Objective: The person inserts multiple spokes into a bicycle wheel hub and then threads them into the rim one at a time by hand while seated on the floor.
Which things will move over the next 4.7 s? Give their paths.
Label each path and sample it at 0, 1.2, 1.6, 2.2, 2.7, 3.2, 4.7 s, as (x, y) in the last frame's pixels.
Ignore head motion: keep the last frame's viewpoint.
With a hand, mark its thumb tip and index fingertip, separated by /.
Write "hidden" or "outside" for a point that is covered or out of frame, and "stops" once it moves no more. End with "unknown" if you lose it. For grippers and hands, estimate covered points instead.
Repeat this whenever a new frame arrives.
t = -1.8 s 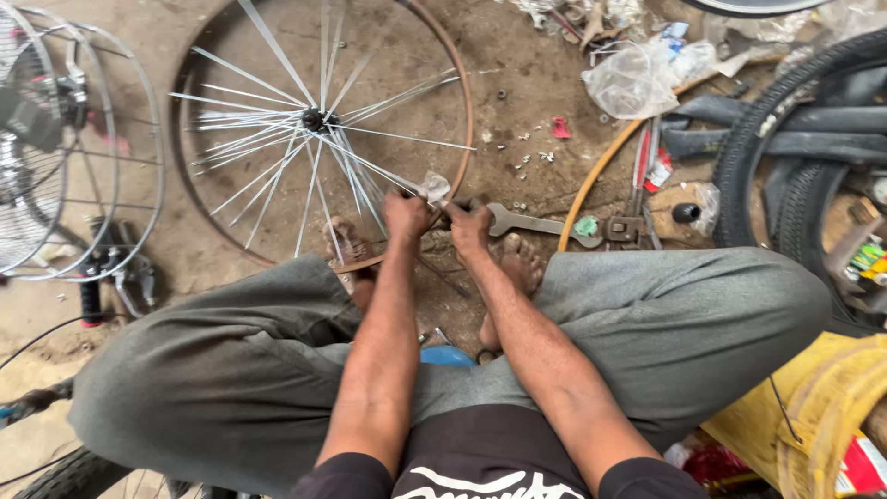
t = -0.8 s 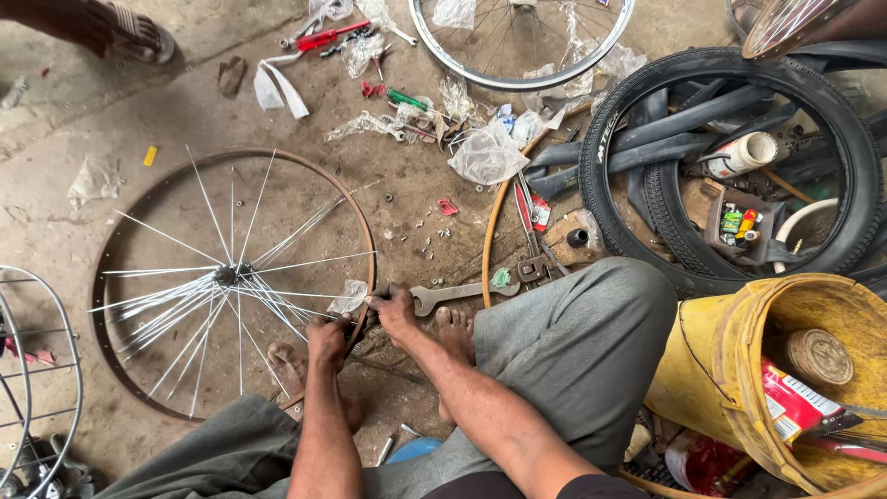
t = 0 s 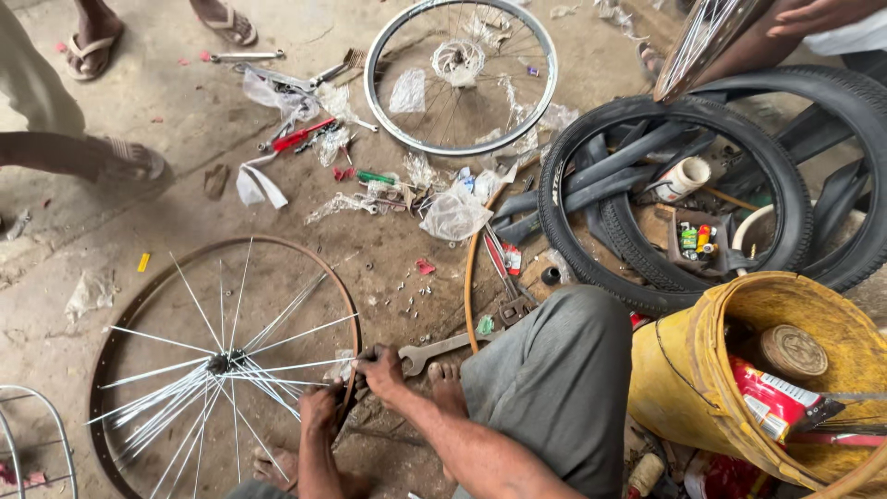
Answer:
rusty bicycle wheel rim with hub and loose spokes: (224, 369) (245, 352) (250, 342) (246, 343) (251, 342) (250, 334) (236, 365)
left hand: (339, 376)/(341, 381) (353, 371)/(354, 379) (353, 359)/(356, 369) (355, 343)/(356, 355) (352, 359)/(353, 366) (352, 348)/(349, 350) (285, 386)/(282, 392)
right hand: (355, 364)/(359, 361) (366, 384)/(371, 377) (370, 375)/(370, 370) (366, 357)/(363, 355) (366, 360)/(354, 366) (363, 352)/(355, 358) (323, 381)/(325, 382)

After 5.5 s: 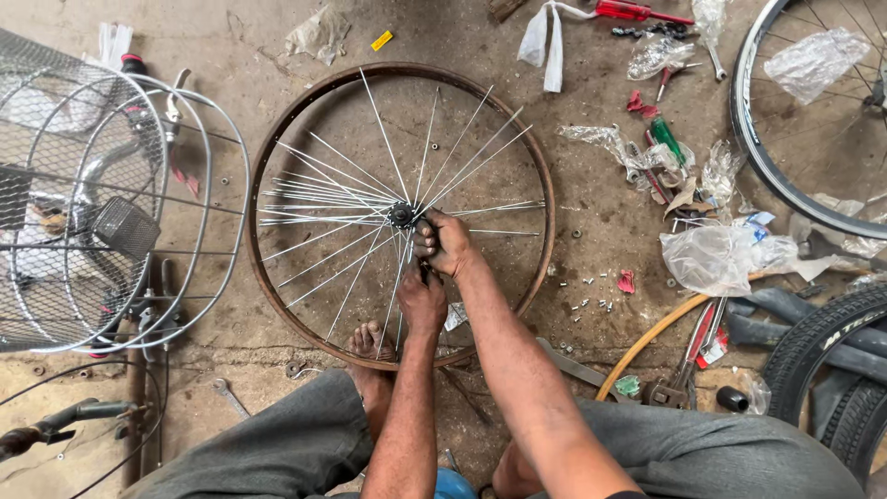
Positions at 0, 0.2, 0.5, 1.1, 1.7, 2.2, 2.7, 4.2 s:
rusty bicycle wheel rim with hub and loose spokes: (401, 215) (399, 213) (392, 210) (385, 195) (395, 209) (395, 202) (395, 207) (391, 216)
left hand: (430, 269)/(425, 259) (433, 268)/(421, 256) (430, 248)/(425, 247) (458, 298)/(452, 293) (474, 319)/(468, 321) (472, 312)/(463, 311) (472, 316)/(463, 314) (473, 318)/(465, 319)
right hand: (427, 209)/(423, 213) (421, 201)/(424, 207) (496, 234)/(492, 245) (517, 364)/(513, 354) (496, 341)/(496, 334) (489, 336)/(489, 331) (487, 333)/(486, 328) (483, 337)/(484, 336)

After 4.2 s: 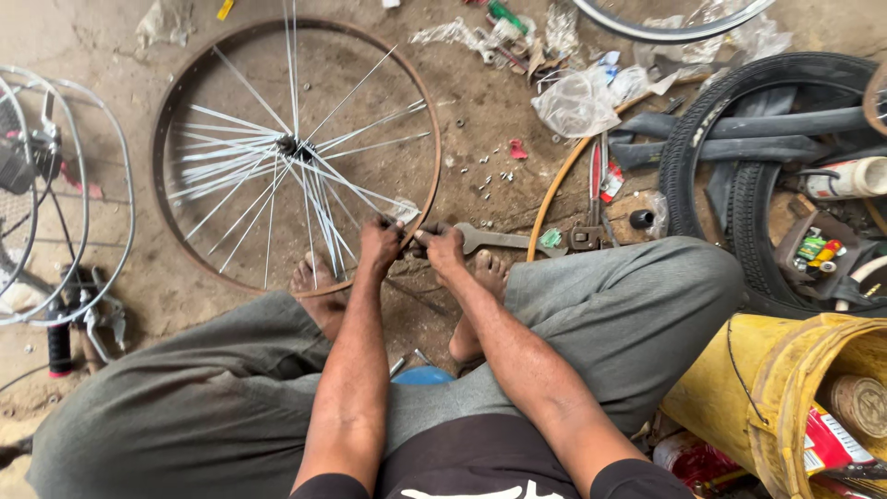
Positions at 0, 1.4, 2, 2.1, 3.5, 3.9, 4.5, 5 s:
rusty bicycle wheel rim with hub and loose spokes: (294, 151) (297, 147) (291, 146) (293, 147) (292, 148) (292, 149) (290, 152) (270, 168)
left hand: (402, 220)/(397, 226) (399, 224)/(393, 225) (395, 213)/(390, 217) (396, 212)/(389, 212) (398, 211)/(393, 217) (400, 215)/(391, 220) (396, 222)/(389, 223) (343, 242)/(320, 240)

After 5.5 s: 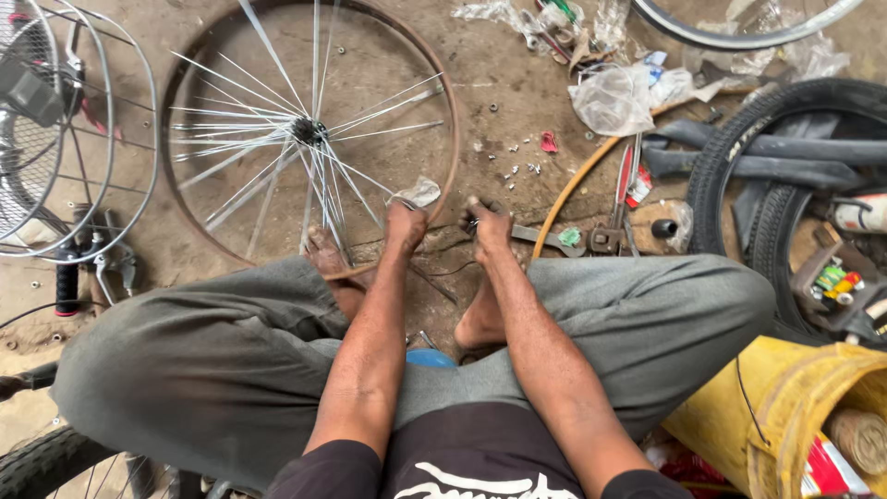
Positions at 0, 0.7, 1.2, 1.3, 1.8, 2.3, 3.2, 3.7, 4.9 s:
rusty bicycle wheel rim with hub and loose spokes: (308, 133) (357, 96) (350, 99) (351, 98) (352, 94) (356, 94) (342, 98) (349, 106) (350, 103)
left hand: (420, 213)/(416, 212) (423, 206)/(418, 216) (430, 198)/(428, 203) (431, 200)/(432, 203) (433, 196)/(421, 195) (429, 188)/(437, 199) (424, 185)/(431, 194) (431, 192)/(431, 202) (433, 196)/(428, 204)
right hand: (476, 200)/(475, 197) (484, 186)/(484, 184) (488, 170)/(489, 169) (487, 171)/(489, 168) (488, 167)/(488, 169) (484, 177)/(485, 172) (446, 207)/(446, 201) (452, 210)/(455, 199) (456, 209)/(459, 198)

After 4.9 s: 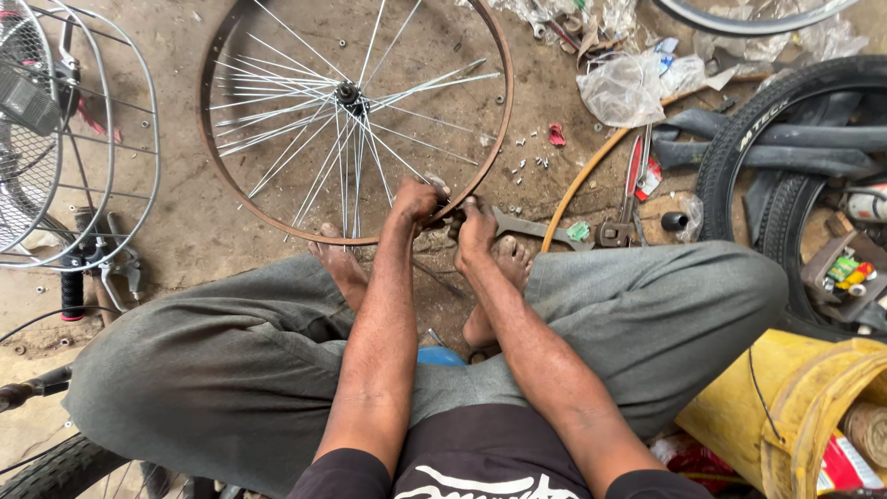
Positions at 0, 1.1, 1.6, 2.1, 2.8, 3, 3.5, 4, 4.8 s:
rusty bicycle wheel rim with hub and loose spokes: (352, 96) (336, 108) (322, 106) (331, 108) (336, 124) (324, 125) (311, 131) (316, 130) (326, 142)
left hand: (440, 192)/(435, 200) (401, 220)/(397, 221) (356, 158)/(348, 169) (349, 149)/(332, 148) (375, 159)/(380, 166) (362, 159)/(371, 164) (362, 141)/(371, 148) (381, 170)/(382, 171) (375, 192)/(371, 189)
right hand: (463, 205)/(466, 193) (428, 224)/(439, 235) (418, 160)/(423, 152) (371, 126)/(368, 125) (376, 90)/(369, 96) (433, 100)/(432, 105) (438, 182)/(436, 181) (425, 206)/(426, 214) (414, 238)/(422, 234)

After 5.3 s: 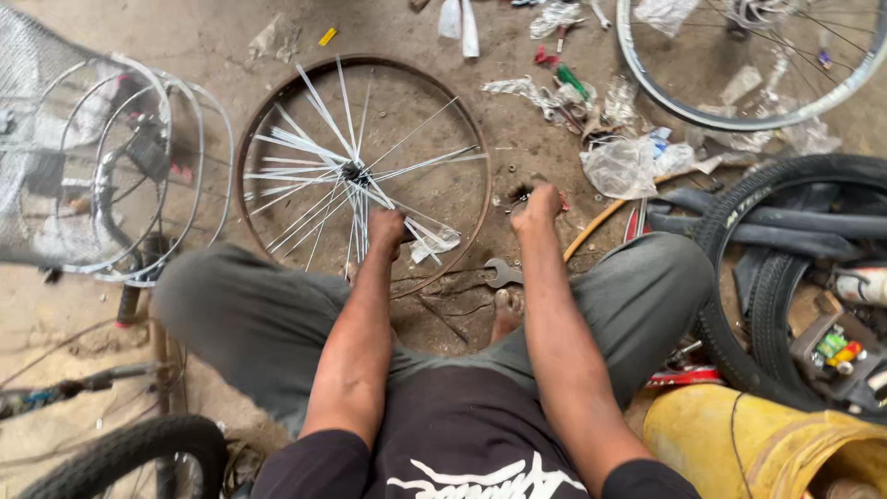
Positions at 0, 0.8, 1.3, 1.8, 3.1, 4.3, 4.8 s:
rusty bicycle wheel rim with hub and loose spokes: (359, 173) (360, 148) (359, 148) (372, 134) (361, 150) (366, 162) (354, 158)
left hand: (391, 216)/(394, 216) (388, 206)/(377, 193) (400, 202)/(403, 197) (448, 213)/(444, 219) (451, 223)/(443, 221) (463, 234)/(454, 235) (457, 224)/(453, 227)
right hand: (524, 180)/(528, 176) (455, 249)/(456, 248) (459, 239)/(459, 241) (486, 217)/(487, 211) (461, 240)/(465, 236) (468, 247)/(470, 243) (461, 235)/(464, 230)

